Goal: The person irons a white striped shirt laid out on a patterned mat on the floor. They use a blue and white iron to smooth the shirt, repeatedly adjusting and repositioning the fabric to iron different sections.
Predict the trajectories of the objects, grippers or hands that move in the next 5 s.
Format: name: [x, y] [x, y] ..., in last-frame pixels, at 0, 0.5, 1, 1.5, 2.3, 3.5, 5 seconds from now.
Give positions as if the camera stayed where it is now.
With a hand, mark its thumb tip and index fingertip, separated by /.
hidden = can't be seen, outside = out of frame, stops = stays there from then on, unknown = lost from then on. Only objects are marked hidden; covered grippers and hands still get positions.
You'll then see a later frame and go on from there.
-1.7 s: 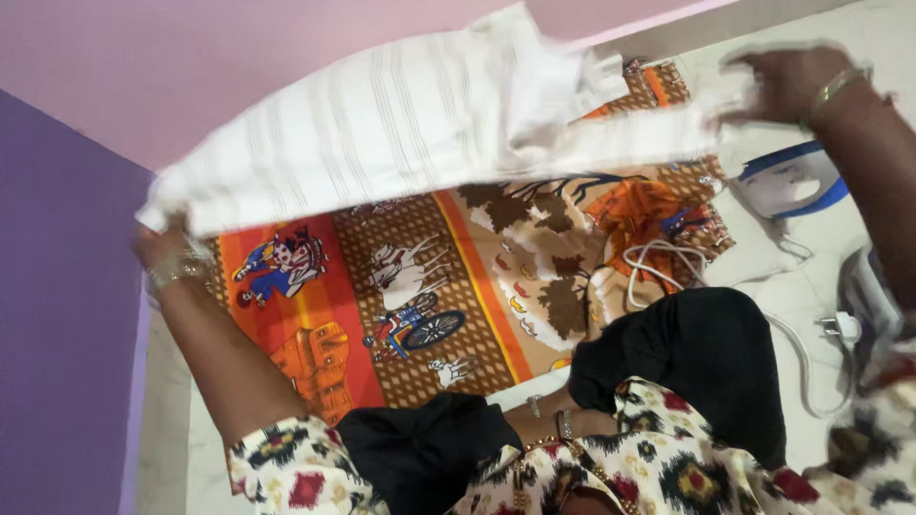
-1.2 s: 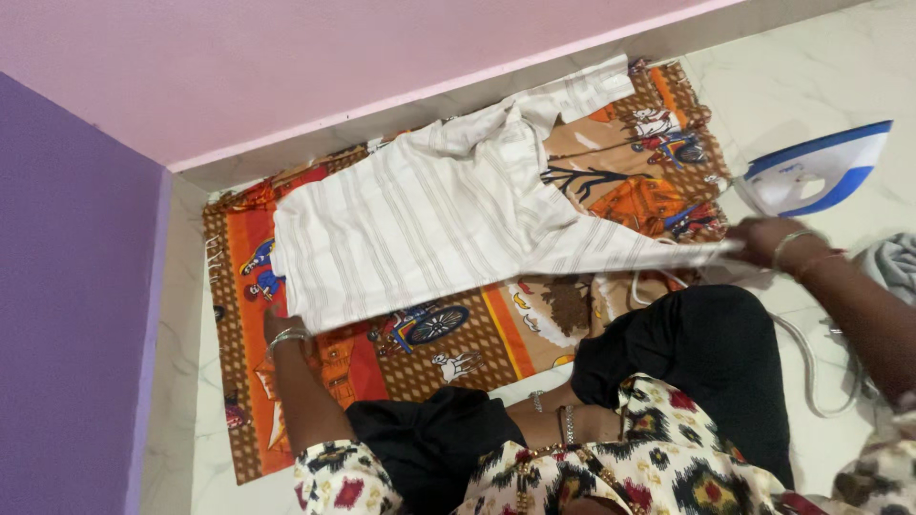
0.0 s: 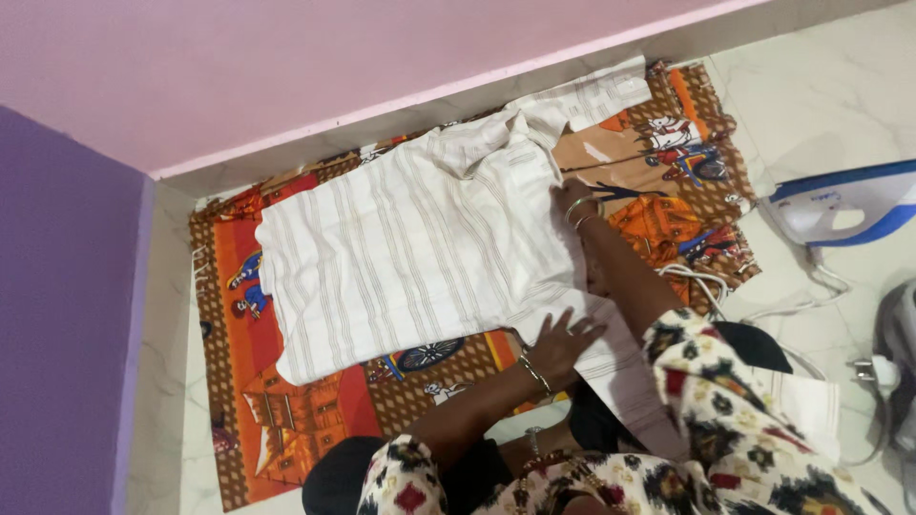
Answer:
white striped shirt: [437, 250] [457, 243] [466, 233] [473, 256] [494, 258] [467, 268] [460, 269]
left hand: [571, 373]/[601, 325] [582, 375]/[595, 314] [401, 359]/[395, 339] [388, 370]/[383, 363] [522, 351]/[520, 319] [488, 302]/[457, 281] [314, 388]/[314, 414]
right hand: [547, 183]/[558, 191] [591, 193]/[607, 195] [609, 239]/[626, 209] [635, 278]/[626, 252] [758, 448]/[726, 376] [495, 301]/[499, 268] [528, 280]/[546, 246]

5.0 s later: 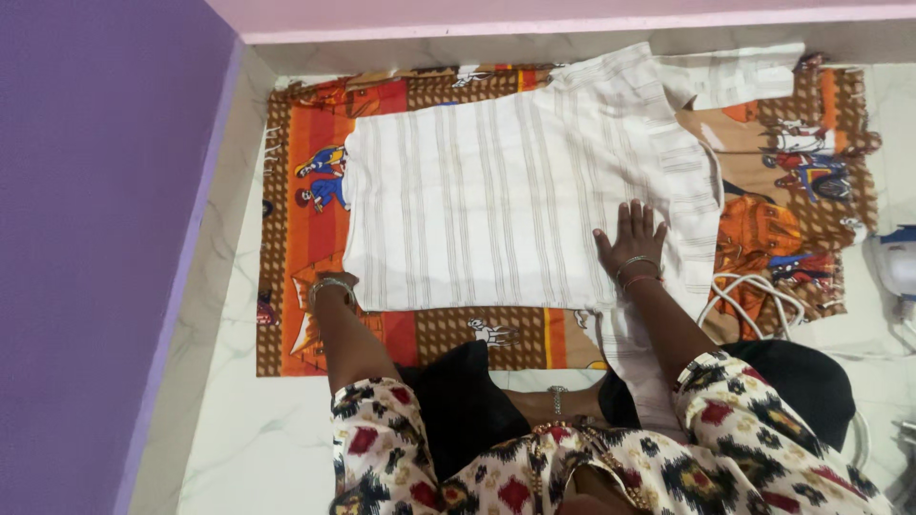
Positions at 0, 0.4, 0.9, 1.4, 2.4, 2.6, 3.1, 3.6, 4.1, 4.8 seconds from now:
white striped shirt: [537, 203] [537, 196] [537, 196] [537, 196] [537, 196] [537, 196] [534, 197] [538, 217] [567, 240] [530, 191]
left hand: [361, 280]/[356, 303] [357, 268]/[347, 280] [525, 240]/[528, 211] [428, 231]/[387, 215] [511, 255]/[474, 234] [507, 250]/[468, 233] [529, 302]/[508, 272] [463, 306]/[452, 282] [429, 358]/[422, 335] [413, 251]/[411, 238]
right hand: [598, 234]/[626, 205] [598, 232]/[627, 205] [528, 235]/[534, 205] [607, 218]/[644, 190] [561, 251]/[586, 221] [599, 241]/[637, 217] [526, 335]/[525, 314] [556, 316]/[559, 300] [524, 354]/[525, 342] [455, 261]/[453, 236]

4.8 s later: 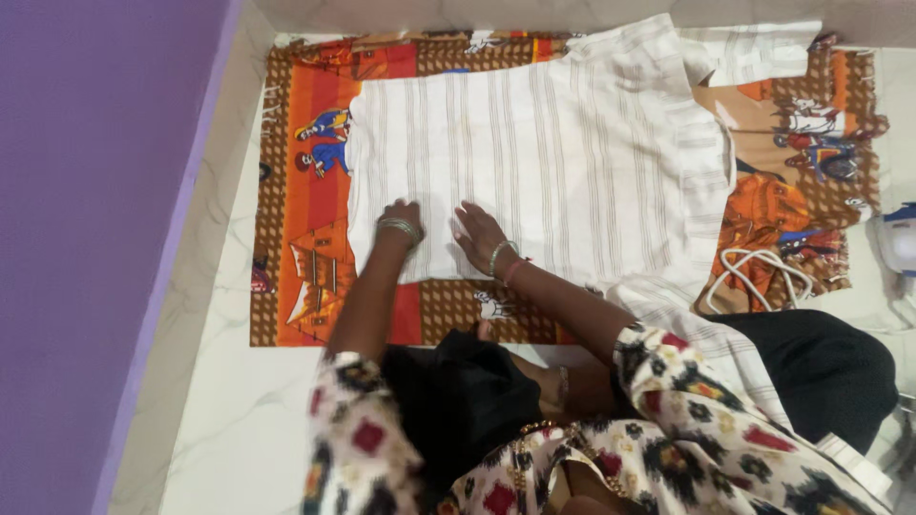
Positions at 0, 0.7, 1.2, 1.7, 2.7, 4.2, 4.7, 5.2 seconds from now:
blue and white iron: [900, 237] [900, 237] [900, 237] [900, 237] outside [509, 247] [468, 255] [434, 257]
left hand: [416, 224]/[414, 211] [441, 198]/[408, 179] [438, 197]/[405, 178] [435, 201]/[403, 179] [475, 199]/[450, 180] [375, 279]/[370, 280] stops
right hand: [459, 236]/[459, 209] [618, 177]/[651, 153] [615, 174]/[651, 147] [752, 303]/[743, 296] outside [496, 253]/[505, 227] [452, 265]/[459, 238] [417, 268]/[423, 240]

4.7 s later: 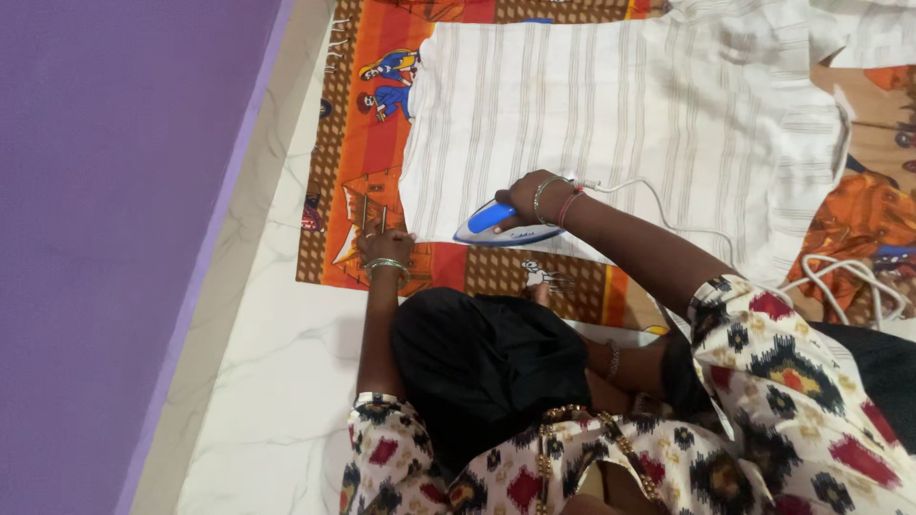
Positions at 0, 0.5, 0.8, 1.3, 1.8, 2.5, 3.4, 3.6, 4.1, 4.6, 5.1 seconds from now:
blue and white iron: [511, 220] [472, 216] [464, 211] [461, 204] [458, 199] [462, 201] [458, 165] [468, 171] [508, 181] [588, 203] [595, 201]
left hand: [414, 238]/[408, 240] [412, 241]/[406, 237] [412, 242]/[404, 218] [419, 242]/[388, 214] [418, 242]/[396, 215] [411, 234]/[408, 226] [412, 238]/[404, 227] [411, 238]/[402, 226] [413, 235]/[406, 224] [425, 230]/[416, 216] [476, 205]/[444, 174]
right hand: [496, 233]/[507, 205] [459, 231]/[468, 202] [450, 227]/[460, 197] [442, 217]/[454, 189] [434, 194]/[452, 175] [454, 201]/[427, 174] [446, 154]/[432, 127] [455, 160]/[444, 132] [496, 168]/[489, 136] [578, 186]/[584, 151] [591, 185]/[596, 151]

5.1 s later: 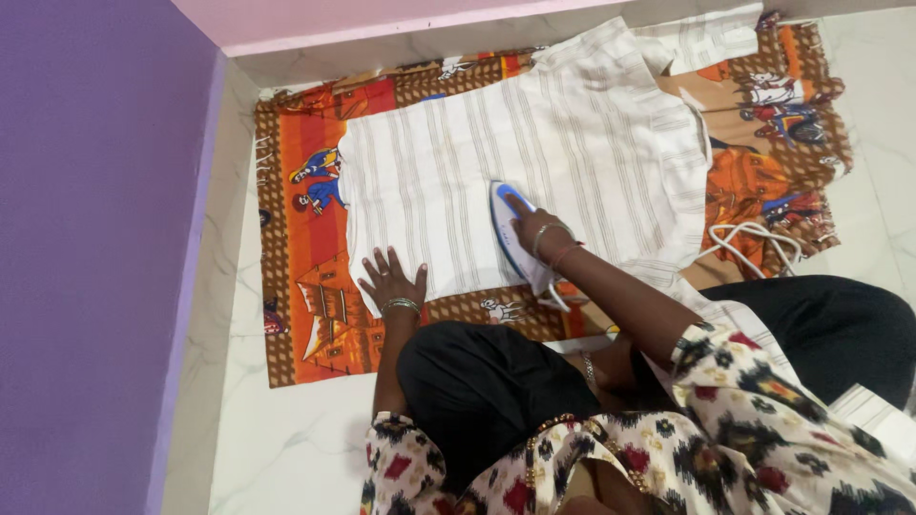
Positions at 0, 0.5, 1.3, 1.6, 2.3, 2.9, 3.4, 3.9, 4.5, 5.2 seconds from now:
blue and white iron: [521, 233] [553, 225] [576, 214] [603, 216] [628, 210] [635, 207] [636, 207] [636, 204] [638, 203] [615, 243]
right hand: [513, 220]/[508, 190] [547, 215]/[546, 186] [574, 202]/[576, 173] [601, 204]/[607, 174] [632, 194]/[645, 164] [643, 187]/[657, 157] [644, 186]/[658, 159] [643, 182]/[657, 155] [640, 188]/[674, 156] [622, 248]/[603, 216]

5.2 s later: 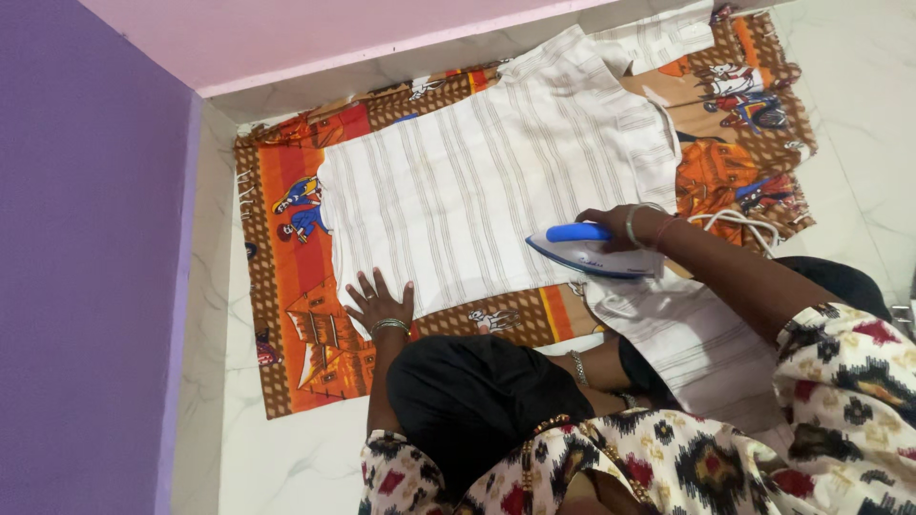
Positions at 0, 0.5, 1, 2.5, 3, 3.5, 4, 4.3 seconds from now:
blue and white iron: [594, 250] [577, 246] [541, 248] [607, 229] [604, 230] [527, 260] [510, 252] [518, 248]
left hand: [410, 284]/[373, 269] [405, 266]/[375, 242] [490, 237]/[471, 215] [518, 259]/[485, 232] [466, 257]/[434, 245] [460, 260]/[426, 248] [466, 249]/[440, 227] [478, 247]/[453, 226]
right hand: [601, 254]/[580, 225] [563, 239]/[580, 224] [530, 237]/[516, 210] [599, 217]/[604, 175] [599, 219]/[604, 181] [515, 258]/[508, 221] [496, 246]/[489, 210] [507, 244]/[501, 207]

